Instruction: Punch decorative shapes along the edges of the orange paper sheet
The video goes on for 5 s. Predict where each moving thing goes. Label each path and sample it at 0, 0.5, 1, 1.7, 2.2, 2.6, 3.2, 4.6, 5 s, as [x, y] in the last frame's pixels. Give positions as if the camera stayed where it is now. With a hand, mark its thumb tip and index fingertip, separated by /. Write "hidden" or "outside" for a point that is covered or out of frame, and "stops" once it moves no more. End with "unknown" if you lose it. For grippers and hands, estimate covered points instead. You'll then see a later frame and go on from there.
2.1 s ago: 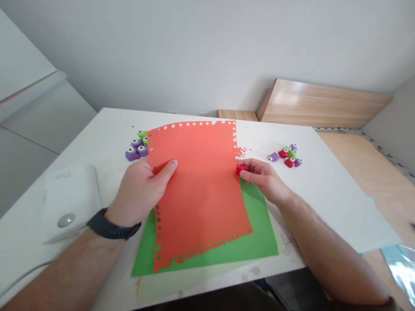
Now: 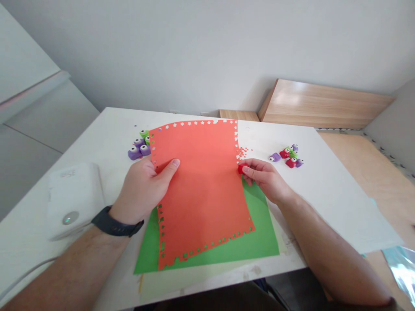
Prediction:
red craft punch: [242, 168] [242, 169] [242, 169] [242, 169] [242, 169] [244, 169] [246, 167] [248, 160] [257, 152]
right hand: [242, 169]/[240, 168] [241, 170]/[239, 167] [241, 169]/[239, 169] [242, 169]/[239, 169] [243, 169]/[240, 167] [244, 169]/[240, 168] [247, 166]/[243, 166] [244, 166]/[245, 156] [253, 158]/[256, 145]

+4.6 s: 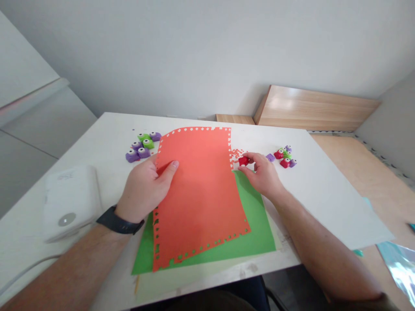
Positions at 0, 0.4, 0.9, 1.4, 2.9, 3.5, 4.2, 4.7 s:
red craft punch: [244, 161] [252, 153] [247, 156] [243, 160] [240, 165] stops
right hand: [240, 167]/[241, 158] [248, 159]/[251, 146] [244, 162]/[245, 149] [245, 165]/[242, 151] [241, 165]/[239, 163] [239, 166]/[239, 165] stops

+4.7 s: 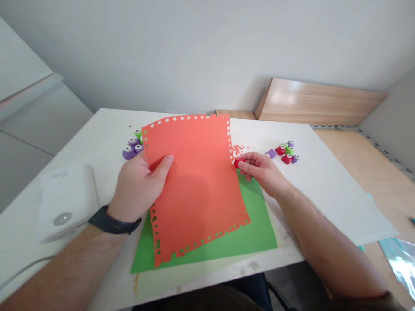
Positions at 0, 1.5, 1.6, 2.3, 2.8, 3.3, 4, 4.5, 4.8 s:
left hand: [170, 157]/[169, 153] [170, 157]/[169, 155] [170, 157]/[168, 154] [171, 157]/[169, 153] [172, 157]/[171, 153] [173, 158]/[172, 152] [176, 158]/[175, 150] stops
right hand: [238, 164]/[239, 162] [234, 173]/[233, 165] [233, 174]/[232, 166] [231, 173]/[234, 170] [232, 172]/[234, 168] stops

